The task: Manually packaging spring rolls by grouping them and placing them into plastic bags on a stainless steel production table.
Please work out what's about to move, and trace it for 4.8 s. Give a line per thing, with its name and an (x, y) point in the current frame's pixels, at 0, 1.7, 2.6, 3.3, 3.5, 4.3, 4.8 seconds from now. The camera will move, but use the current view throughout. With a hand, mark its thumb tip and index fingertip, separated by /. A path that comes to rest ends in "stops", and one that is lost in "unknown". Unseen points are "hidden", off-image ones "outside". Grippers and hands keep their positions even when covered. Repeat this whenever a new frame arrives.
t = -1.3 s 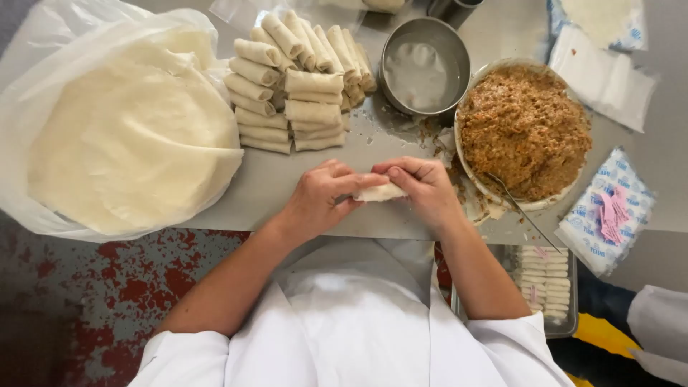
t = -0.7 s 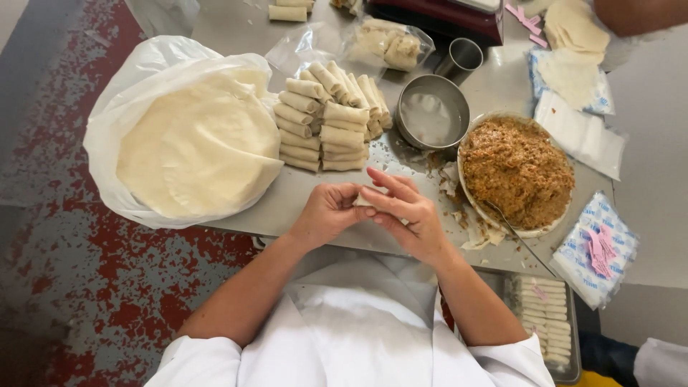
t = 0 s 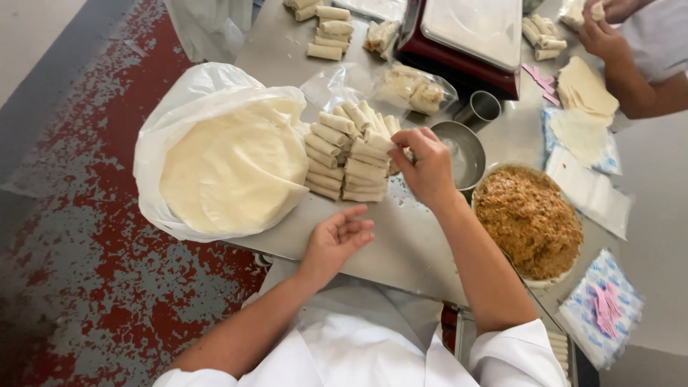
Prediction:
single spring roll: (382, 142) (380, 142) (380, 142) (380, 142) (380, 142) (380, 142) (421, 165)
white plastic bag of wrappers: (220, 153) (234, 141) (232, 146) stops
clear plastic packaging bag: (335, 84) (335, 84) (345, 84) (399, 190) (376, 229) (374, 247) (374, 247)
left hand: (370, 237)/(365, 210) (231, 91)/(244, 57) (341, 76)/(333, 72) (403, 180)/(404, 171) (352, 193)/(348, 188) (370, 216)/(375, 204) (366, 174)/(368, 176)
right hand: (390, 149)/(393, 139) (579, 313)/(579, 304) (558, 270)/(559, 263) (442, 223)/(430, 177) (411, 260)/(411, 250) (405, 167)/(401, 161) (415, 174)/(425, 158)

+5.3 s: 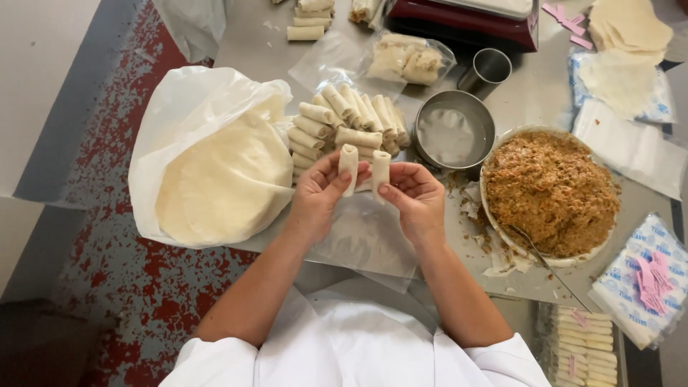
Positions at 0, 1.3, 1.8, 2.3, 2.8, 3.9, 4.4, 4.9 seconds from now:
bunch of six spring rolls: (363, 172) (342, 177) (328, 191) (313, 196) (319, 193) (323, 196) (311, 193) (324, 192)
left hand: (352, 170)/(353, 151) (339, 187)/(330, 163) (344, 197)/(337, 180) (329, 186)/(324, 168) (333, 194)/(326, 185) (344, 191)/(333, 178) (326, 197)/(311, 183) (336, 199)/(324, 187)
right hand: (376, 186)/(389, 168) (354, 176)/(361, 157) (329, 214)/(340, 176) (359, 157)/(357, 139) (336, 181)/(332, 171) (351, 183)/(356, 164) (360, 153)/(352, 143) (346, 193)/(355, 163)

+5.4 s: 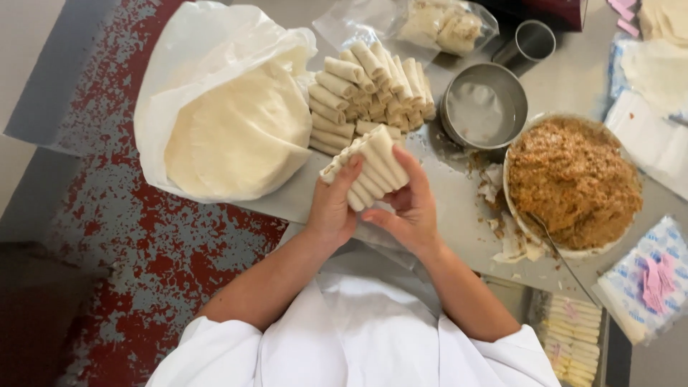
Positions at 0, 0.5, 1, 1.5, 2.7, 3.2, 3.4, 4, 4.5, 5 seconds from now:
clear plastic packaging bag: (376, 234) (370, 205) (380, 206) (383, 206) (366, 204) (371, 208) (372, 218) (372, 206) (411, 224) (452, 100)
bunch of six spring rolls: (365, 168) (486, 212) (479, 256) (477, 255) (433, 239) (428, 239) (424, 239) (412, 209) (424, 227) (455, 121)
left hand: (363, 156)/(366, 153) (415, 285)/(417, 250) (411, 260)/(416, 252) (428, 276)/(423, 250) (387, 254)/(381, 256) (404, 255)/(391, 263) (409, 276)/(402, 280) (411, 251)/(403, 252) (389, 211)/(391, 210) (490, 202)/(498, 192)
right hand: (364, 213)/(405, 145) (471, 237)/(525, 192) (476, 284)/(502, 230) (476, 282)/(491, 227) (431, 262)/(449, 215) (423, 264)/(448, 218) (420, 259)/(444, 216) (407, 227)/(436, 193) (420, 229)/(404, 197) (445, 192)/(485, 103)

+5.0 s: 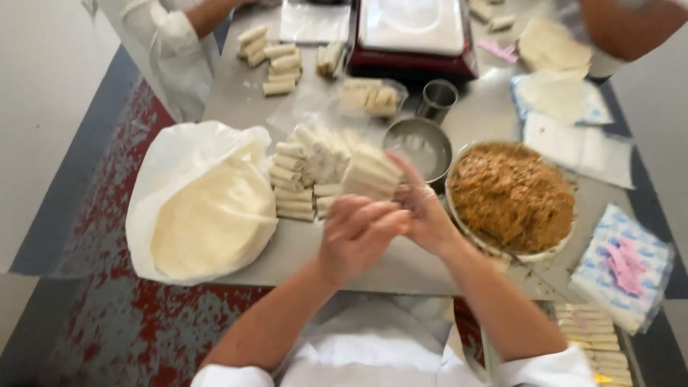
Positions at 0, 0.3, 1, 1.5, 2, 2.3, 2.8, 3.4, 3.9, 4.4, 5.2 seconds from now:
clear plastic packaging bag: (355, 161) (393, 123) (394, 157) (401, 192) (395, 255) (381, 260) (372, 273) (380, 263) (374, 253) stops
bunch of six spring rolls: (371, 174) (397, 157) (386, 161) (392, 174) (369, 238) (359, 254) (356, 257) (369, 242) (367, 227) stops
bunch of six spring rolls: hidden hidden hidden hidden hidden hidden hidden hidden (323, 192) (278, 188) (278, 175)
left hand: (403, 228)/(406, 219) (368, 192)/(366, 188) (414, 228)/(405, 232) (407, 262)/(387, 260) (363, 245)/(350, 235) (332, 230)/(325, 221) (329, 244)/(346, 232) (343, 251)/(352, 232) (331, 201)/(333, 204) (278, 193)/(280, 179) (274, 172)/(274, 158)
right hand: (386, 230)/(394, 156) (378, 197)/(432, 149) (372, 188)/(414, 139) (380, 194)/(422, 164) (391, 260)/(385, 237) (396, 277)/(385, 265) (367, 296)/(353, 290) (369, 280)/(363, 273) (382, 264)/(374, 264) (300, 154)/(299, 149) (312, 145)/(309, 141)

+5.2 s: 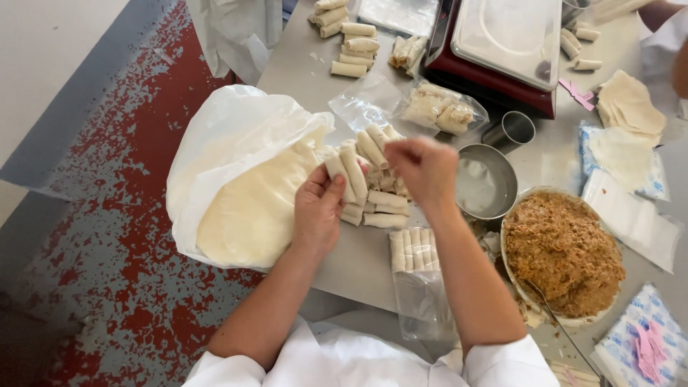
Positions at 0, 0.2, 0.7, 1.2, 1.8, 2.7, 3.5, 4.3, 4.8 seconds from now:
bunch of six spring rolls: (347, 175) (335, 167) (369, 172) (370, 179) (334, 193) (347, 186) (359, 184) (320, 176) (375, 192)
left hand: (346, 173)/(345, 155) (330, 167)/(330, 147) (363, 175)/(359, 155) (361, 180)/(359, 161) (352, 184)/(346, 164) (360, 187)/(352, 171) (366, 184)/(359, 168) (336, 180)/(317, 163) (389, 198)/(376, 184)
right hand: (389, 152)/(388, 147) (375, 143)/(385, 131) (380, 176)/(392, 157) (379, 181)/(388, 163) (383, 160)/(382, 147) (371, 184)/(372, 165) (386, 183)/(391, 164) (368, 136)/(368, 126) (411, 179)/(417, 164)

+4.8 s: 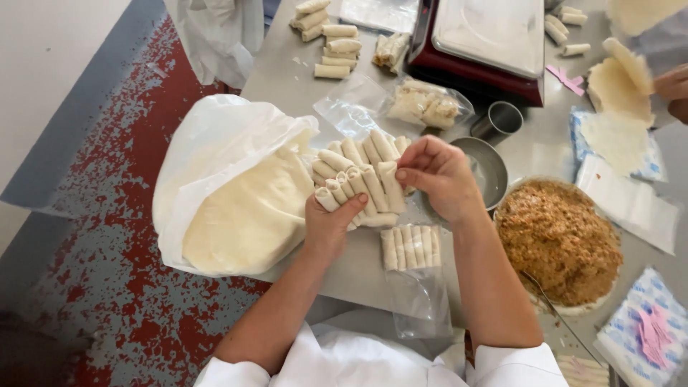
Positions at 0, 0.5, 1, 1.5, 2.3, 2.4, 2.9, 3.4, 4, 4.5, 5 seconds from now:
clear plastic packaging bag: (416, 279) (416, 279) (416, 279) (421, 282) (434, 287) (432, 290) (432, 286) (421, 277) (421, 275) (427, 275) (427, 274)
bunch of six spring rolls: (411, 247) (411, 247) (411, 247) (411, 247) (420, 260) (422, 262) (421, 262) (412, 255) stops
bunch of six spring rolls: (360, 191) (386, 214) (424, 251) (440, 375) (459, 327) (449, 324) (441, 303) (429, 296) (429, 290) stops
pink paper label: hidden hidden hidden hidden hidden hidden hidden hidden (682, 335) (661, 325) (686, 338)
left hand: (375, 196)/(361, 183) (403, 221)/(391, 211) (424, 244)/(428, 236) (414, 347)/(391, 336) (434, 349)/(428, 350) (436, 350)/(429, 350) (441, 353)/(436, 358) (425, 341)/(423, 346) (432, 337)/(431, 339) (437, 332)/(431, 337) (436, 330)/(432, 335)
right hand: (396, 176)/(401, 160) (418, 215)/(429, 197) (418, 287)/(469, 239) outside/(462, 352) (466, 351)/(493, 328) (455, 348)/(478, 321) (451, 327)/(471, 302) (445, 345)/(453, 315) (556, 334)/(561, 327) (642, 318)/(657, 320) (671, 338)/outside

